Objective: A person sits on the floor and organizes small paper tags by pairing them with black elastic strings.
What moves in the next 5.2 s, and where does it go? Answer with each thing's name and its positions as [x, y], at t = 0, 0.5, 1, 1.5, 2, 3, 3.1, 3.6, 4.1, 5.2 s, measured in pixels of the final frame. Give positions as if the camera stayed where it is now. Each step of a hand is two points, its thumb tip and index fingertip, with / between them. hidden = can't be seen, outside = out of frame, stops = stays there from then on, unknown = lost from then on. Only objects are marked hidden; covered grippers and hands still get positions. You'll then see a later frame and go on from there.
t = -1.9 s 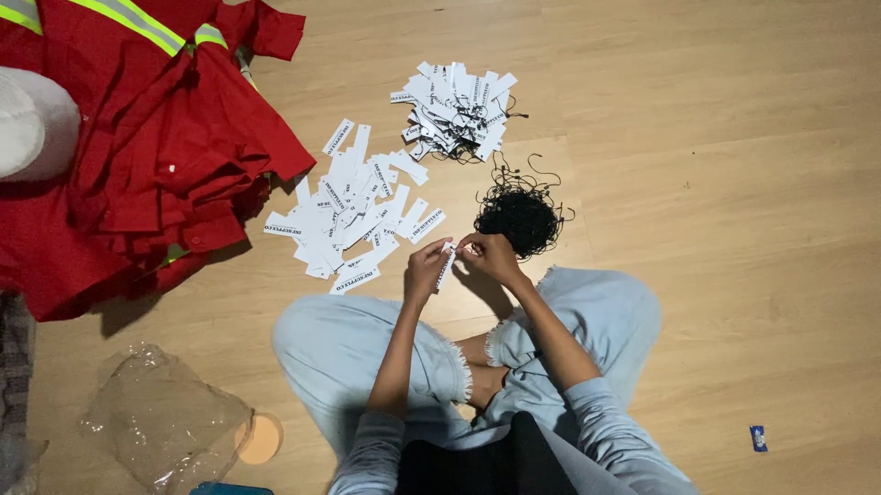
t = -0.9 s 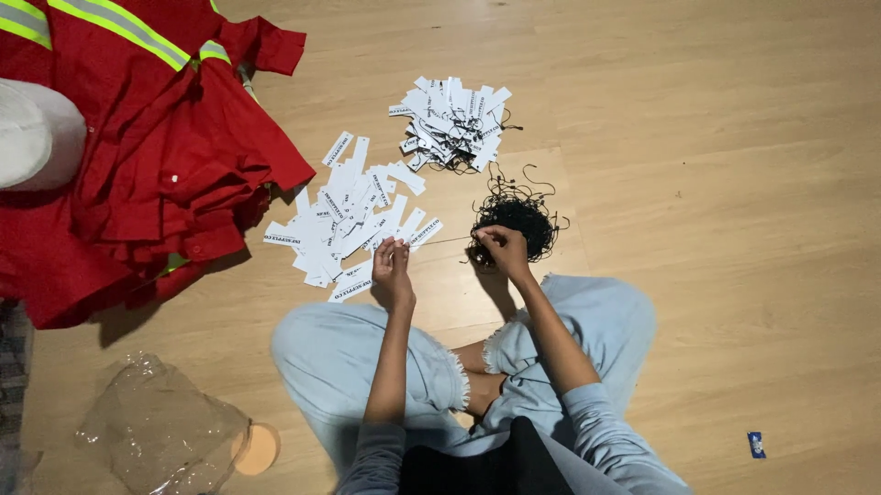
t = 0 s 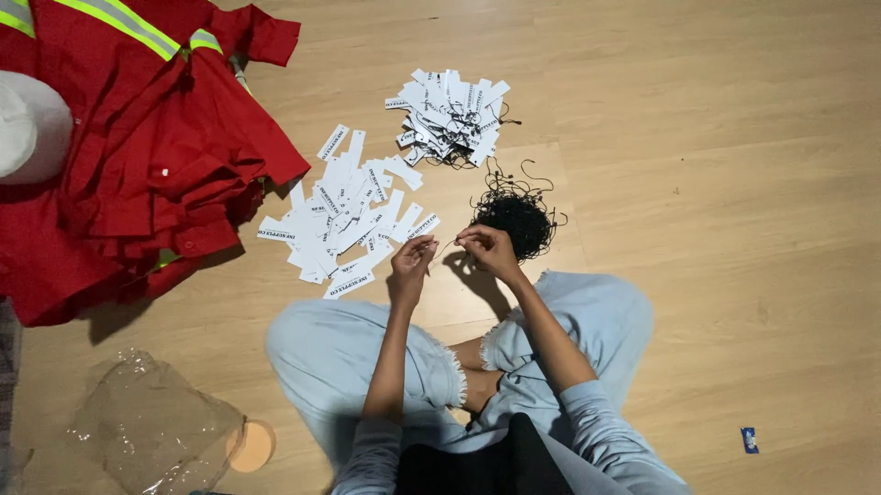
white paper tag: [425, 267] [432, 271] [435, 270] [438, 269] [440, 269] [436, 257] [435, 245] hidden hidden hidden
black elastic string: [443, 249] [442, 255] [445, 253] [445, 254] [446, 254] [444, 230] [437, 205] hidden hidden hidden
left hand: [436, 246]/[431, 235] [440, 249]/[438, 243] [445, 253]/[440, 243] [444, 256]/[435, 243] [448, 257]/[439, 241] [447, 257]/[445, 253] [447, 261]/[440, 249] [450, 263]/[441, 249] [449, 266]/[440, 252] [454, 259]/[454, 249]
right hand: [458, 242]/[456, 236] [453, 247]/[450, 239] [452, 246]/[451, 241] [450, 251]/[448, 244] [452, 254]/[446, 246] [450, 215]/[446, 210] [440, 191]/[436, 187] [453, 108]/[463, 101] [479, 215]/[478, 209] [455, 260]/[448, 256]

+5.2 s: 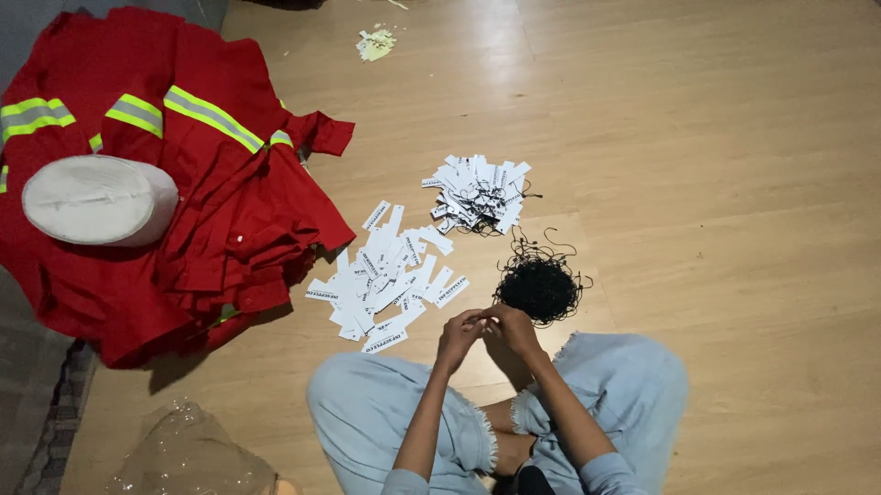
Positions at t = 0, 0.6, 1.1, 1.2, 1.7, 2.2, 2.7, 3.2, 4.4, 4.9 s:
black elastic string: [483, 318] [481, 308] [450, 315] [451, 311] [476, 297] [529, 285] [525, 287] [521, 291] [497, 293] [496, 302]
white paper tag: hidden hidden hidden hidden hidden hidden hidden [372, 268] [439, 292] [479, 310]
left hand: [486, 318]/[486, 309] [471, 309]/[474, 309] [419, 307]/[424, 310] [414, 306]/[419, 308] [435, 309]/[438, 310] [380, 300]/[373, 286] [376, 300]/[369, 299] [358, 292]/[361, 294] [432, 311]/[435, 301] [471, 318]/[466, 316]
right hand: [487, 320]/[480, 316] [494, 306]/[488, 298] [471, 328]/[468, 329] [481, 317]/[478, 320] [513, 293]/[512, 291] [530, 284]/[529, 282] [528, 286]/[524, 281] [525, 291]/[521, 286] [495, 302]/[495, 286] [491, 306]/[491, 299]

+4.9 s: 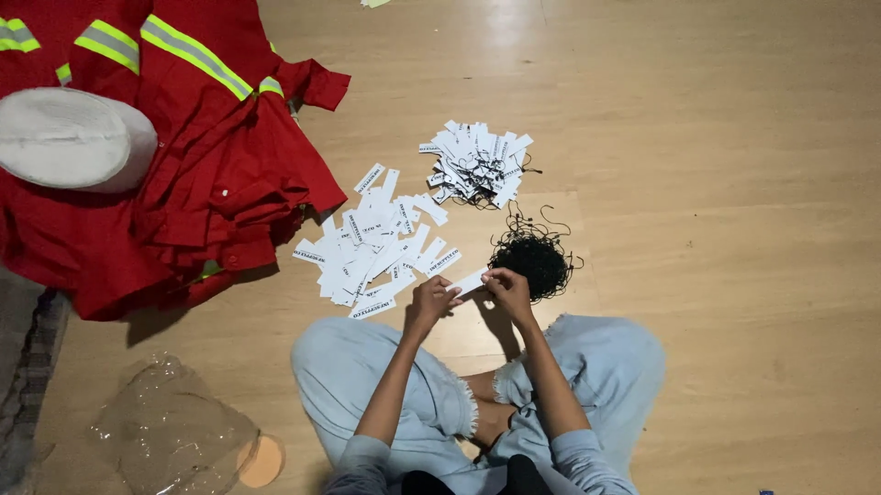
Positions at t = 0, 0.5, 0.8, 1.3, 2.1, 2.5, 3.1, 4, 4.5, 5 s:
black elastic string: [486, 276] [481, 277] [470, 285] [469, 289] [470, 287] [464, 280] [462, 272] [459, 274] [457, 281] [467, 288]
white paper tag: [468, 283] [431, 276] [459, 294] [457, 295] [460, 309] [447, 298] [430, 287] [422, 285] [434, 287] [456, 298]
left hand: [460, 291]/[455, 289] [441, 277]/[437, 279] [462, 297]/[462, 293] [461, 295]/[464, 287] [469, 290]/[466, 286] [445, 278]/[447, 277] [424, 276]/[425, 278] [424, 272]/[423, 273] [433, 272]/[431, 273] [456, 279]/[456, 273]
right hand: [481, 281]/[481, 274] [481, 275]/[482, 271] [470, 287]/[469, 280] [468, 292]/[469, 288] [470, 290]/[467, 285] [475, 282]/[474, 279] [492, 270]/[493, 267] [498, 269]/[494, 263] [483, 276]/[482, 268] [477, 280]/[479, 272]

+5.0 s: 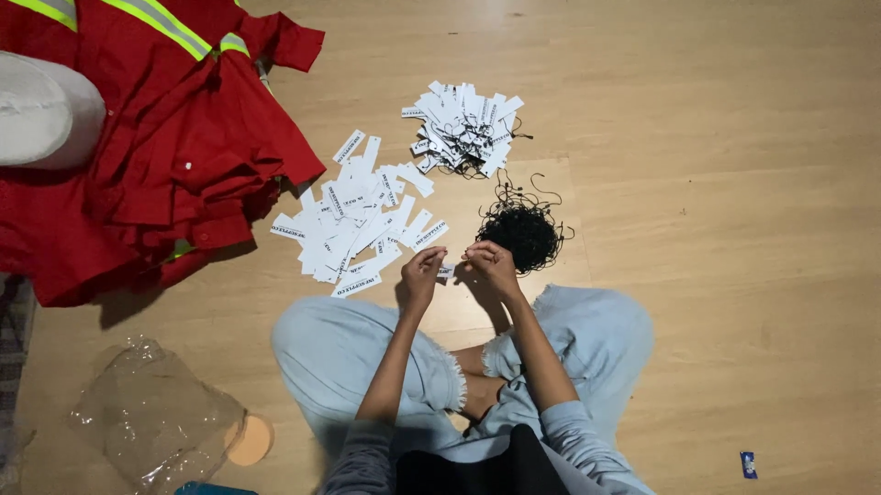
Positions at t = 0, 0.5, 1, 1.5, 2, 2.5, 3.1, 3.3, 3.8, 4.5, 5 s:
left hand: [445, 252]/[444, 247] [450, 257]/[449, 249] [449, 257]/[446, 252] [450, 258]/[446, 255] [449, 259]/[445, 256] [449, 258]/[445, 255] [451, 263]/[447, 255] [451, 264]/[448, 255] [453, 264]/[447, 255] [459, 269]/[451, 253] [471, 275]/[469, 269]

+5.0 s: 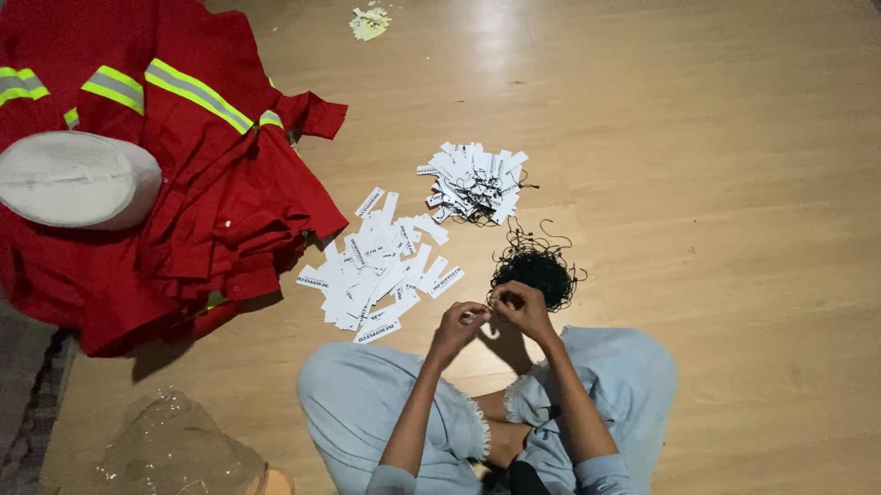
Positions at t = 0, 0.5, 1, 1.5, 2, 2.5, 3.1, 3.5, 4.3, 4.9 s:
black elastic string: [490, 308] [484, 272] hidden hidden hidden hidden hidden hidden hidden hidden
black elastic string: hidden hidden hidden hidden hidden [540, 251] [484, 300] [486, 305] [484, 286] [469, 299]
left hand: [491, 316]/[490, 312] [481, 309]/[473, 295] [472, 301]/[468, 289] [473, 304]/[469, 291] [474, 309]/[473, 297] [474, 310]/[474, 301] [481, 304]/[480, 289] [481, 307]/[483, 307] [452, 292]/[456, 301] [471, 302]/[472, 303]
right hand: [495, 302]/[492, 295] [491, 260]/[493, 257] [482, 172]/[487, 166] [515, 273]/[513, 263] [515, 275]/[513, 273] [551, 251]/[544, 250] [488, 309]/[481, 303] [490, 298]/[489, 297] [525, 276]/[526, 274] [473, 298]/[466, 292]

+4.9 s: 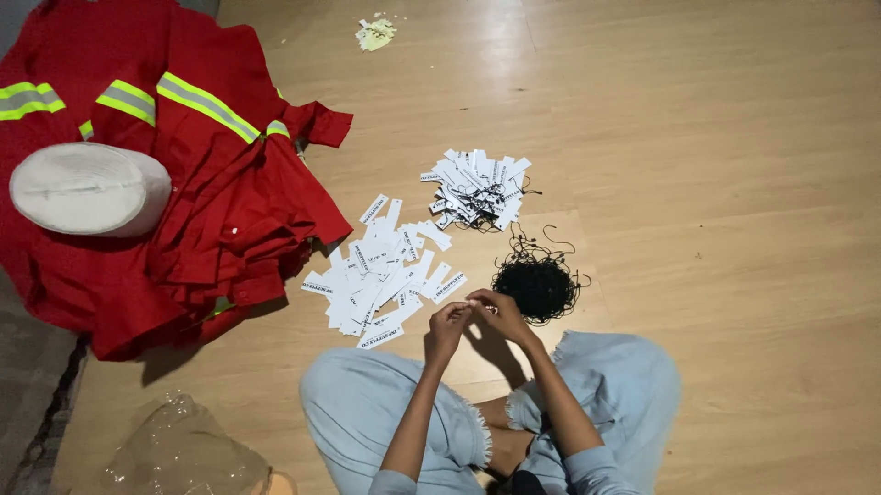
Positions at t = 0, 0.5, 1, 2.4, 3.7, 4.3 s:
white paper tag: hidden hidden hidden [458, 319] [456, 314] [426, 304]
left hand: [470, 307]/[471, 308] [465, 309]/[471, 310] [382, 296]/[369, 281] [461, 309]/[459, 306] [466, 307]/[464, 301] [427, 298]/[430, 298]
right hand: [472, 303]/[465, 297] [475, 311]/[471, 305] [481, 306]/[478, 302] [469, 309]/[468, 305] [470, 307]/[468, 302] [501, 286]/[499, 282]

